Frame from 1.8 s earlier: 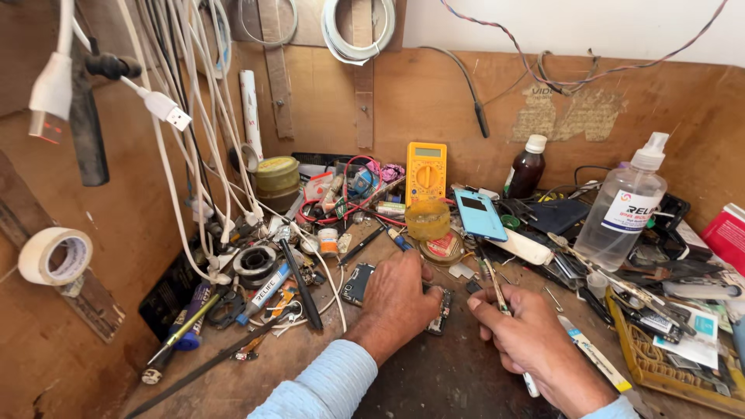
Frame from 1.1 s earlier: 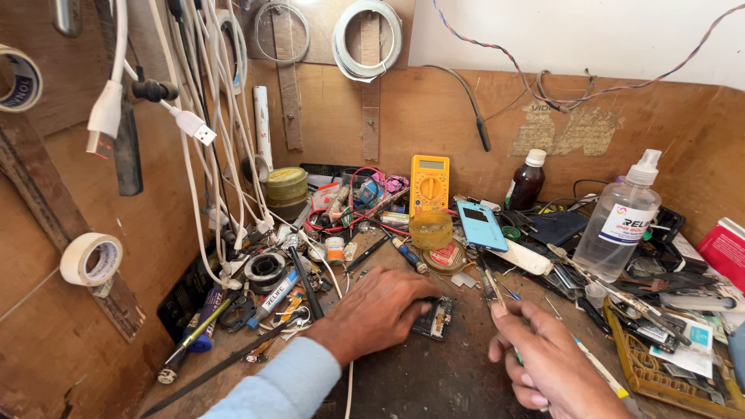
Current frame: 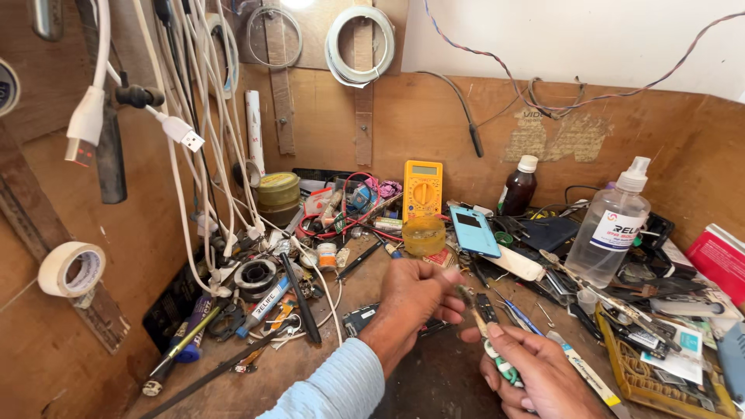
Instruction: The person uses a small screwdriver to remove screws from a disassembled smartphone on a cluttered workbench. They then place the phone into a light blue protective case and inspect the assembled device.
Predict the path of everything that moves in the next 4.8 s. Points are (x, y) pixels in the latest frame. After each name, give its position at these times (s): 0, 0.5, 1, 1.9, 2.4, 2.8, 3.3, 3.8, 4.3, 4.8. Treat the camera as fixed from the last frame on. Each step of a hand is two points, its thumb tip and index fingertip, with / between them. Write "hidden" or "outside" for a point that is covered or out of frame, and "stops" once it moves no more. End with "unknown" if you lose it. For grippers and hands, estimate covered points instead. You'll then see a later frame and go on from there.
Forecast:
opened black smartphone: (387, 319) (387, 319) (387, 319) (423, 315) stops
green and white toothbrush: (499, 361) (507, 358) (505, 358) (471, 314) (470, 315) (464, 313) (472, 315) (484, 315) (472, 305) (469, 315)
left hand: (457, 269)/(462, 282) (448, 349)/(451, 271) (435, 341)/(428, 267) (433, 331)/(416, 292) (432, 329)/(417, 297) stops
right hand: (493, 326)/(474, 339) (506, 326)/(482, 335) (502, 323)/(481, 336) (457, 319)/(451, 300) (450, 314)/(442, 291) (452, 320)/(443, 298) (460, 324)/(449, 298) (466, 321)/(461, 308) (459, 308)/(452, 293) (445, 310)/(449, 294)

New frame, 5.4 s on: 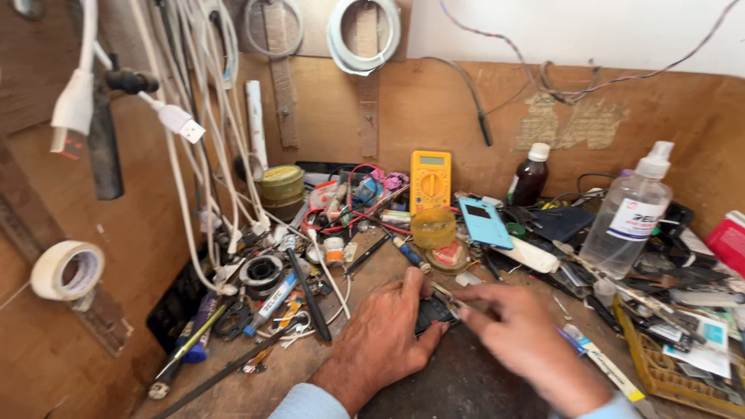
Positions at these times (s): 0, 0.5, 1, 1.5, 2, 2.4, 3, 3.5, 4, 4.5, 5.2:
green and white toothbrush: (487, 312) (488, 311) (494, 305) (483, 318) (472, 317) (470, 309) (471, 309) (479, 315) (468, 309) (474, 307) (469, 311)

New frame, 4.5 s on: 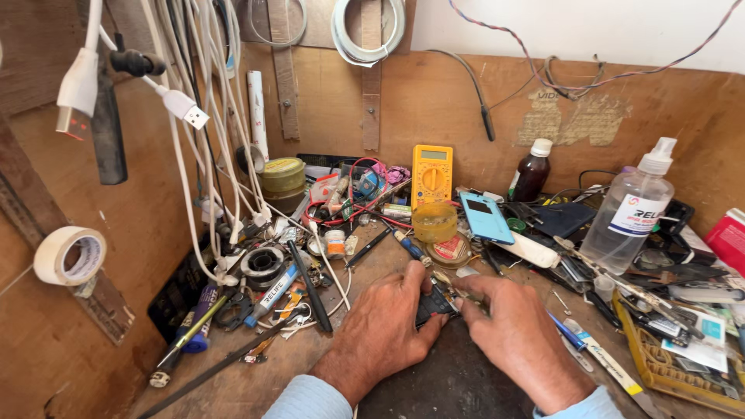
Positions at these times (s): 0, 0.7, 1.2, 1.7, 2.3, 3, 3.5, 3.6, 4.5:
opened black smartphone: (425, 307) (425, 307) (426, 307) (424, 305) (414, 297) (396, 320) (405, 318) stops
green and white toothbrush: (476, 301) (470, 305) (482, 308) (563, 292) (583, 279) (567, 315) stops
left hand: (439, 321)/(421, 286) (440, 321)/(420, 284) (442, 317)/(422, 284) (440, 318)/(421, 282) (434, 324)/(399, 277) (424, 295)/(420, 271) (414, 286)/(416, 278) (414, 286)/(416, 279) (418, 286)/(422, 275)
right hand: (458, 301)/(460, 280) (462, 311)/(459, 294) (466, 305)/(465, 284) (546, 294)/(554, 273) (549, 284)/(561, 285) (556, 280)/(562, 279) (537, 273)/(545, 255) (496, 275)/(501, 243) (442, 299)/(434, 253)

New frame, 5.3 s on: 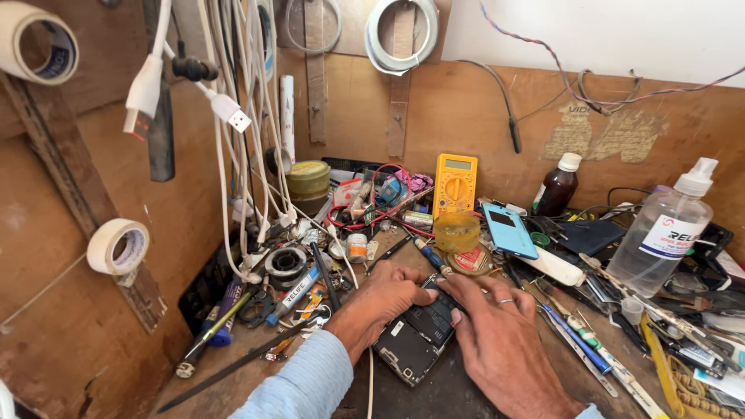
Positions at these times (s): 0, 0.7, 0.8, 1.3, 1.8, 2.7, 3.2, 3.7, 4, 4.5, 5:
small black phone cover plate: (523, 319) (523, 319) (523, 319) (523, 319) (523, 319) (538, 313) (541, 309) (478, 300) (468, 304) stops
left hand: (436, 297)/(439, 291) (432, 302)/(438, 288) (438, 305)/(446, 289) (439, 307)/(446, 294) (442, 306)/(448, 300) (440, 305)/(442, 295) (440, 307)/(440, 293) (444, 310)/(453, 297) stops
right hand: (460, 316)/(454, 269) (456, 315)/(448, 281) (463, 304)/(456, 279) (480, 292)/(479, 276) (537, 297)/(545, 297) (546, 312)/(554, 317) (546, 302)/(547, 312) (483, 290)/(483, 304) (473, 296)/(477, 308) (474, 299)/(476, 303) (469, 306)/(472, 297)

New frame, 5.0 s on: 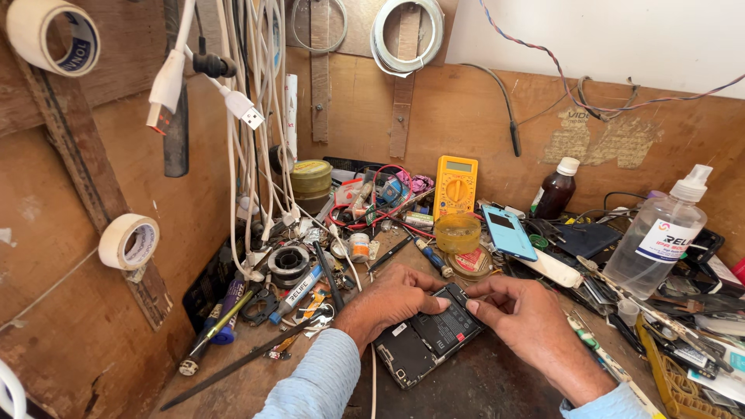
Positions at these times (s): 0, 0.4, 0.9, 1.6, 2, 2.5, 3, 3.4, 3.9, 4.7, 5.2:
opened black smartphone: (427, 335) (427, 334) (428, 328) (424, 333) (428, 334) (421, 334) (409, 341) (413, 343) (415, 342) stops
small black phone cover plate: (463, 303) (465, 302) (454, 280) (454, 285) (455, 285) (453, 287) (443, 301) (447, 304) (449, 303) stops
left hand: (445, 309)/(454, 295) (444, 307)/(450, 296) (439, 293)/(447, 282) (441, 272)/(442, 281) (440, 268)/(440, 278) (436, 271)/(435, 279) (430, 281)/(428, 293) (432, 286)/(426, 291) (433, 284)/(428, 290) (437, 283)/(433, 292) (438, 283)/(434, 293)
right hand: (467, 305)/(469, 296) (494, 278)/(492, 279) (479, 285)/(472, 292) (473, 289)/(462, 294) (469, 287)/(463, 306) (481, 275)/(466, 301) (524, 269)/(514, 276) (488, 300)/(497, 303) (486, 299)/(493, 299) (482, 297)/(491, 303) (481, 292)/(490, 296)

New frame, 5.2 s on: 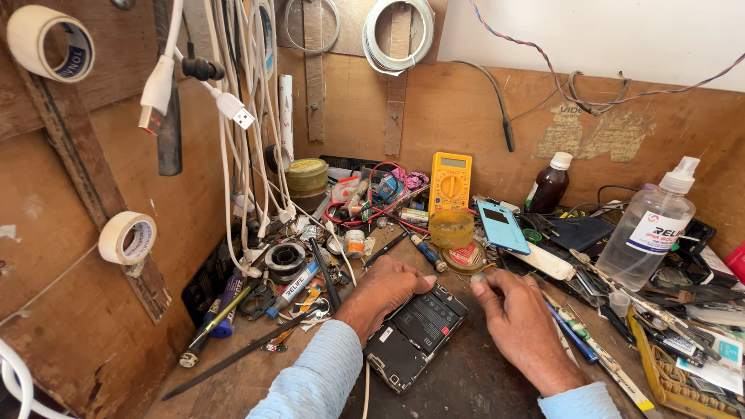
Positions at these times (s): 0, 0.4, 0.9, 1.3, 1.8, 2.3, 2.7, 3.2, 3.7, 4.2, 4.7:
small blue screwdriver: (569, 333) (569, 333) (569, 333) (569, 333) (569, 333) (569, 333) (571, 328) (570, 309) (563, 249) (489, 260) (482, 266)
right hand: (477, 288)/(486, 293) (467, 287)/(471, 288) (451, 283)/(458, 292) (449, 288)/(449, 289) (456, 283)/(451, 283) (465, 280)/(466, 281) (578, 331)/(588, 328) (587, 330)/(605, 328) (575, 237)/(569, 235) (492, 259)/(507, 231) (488, 263)/(502, 237)

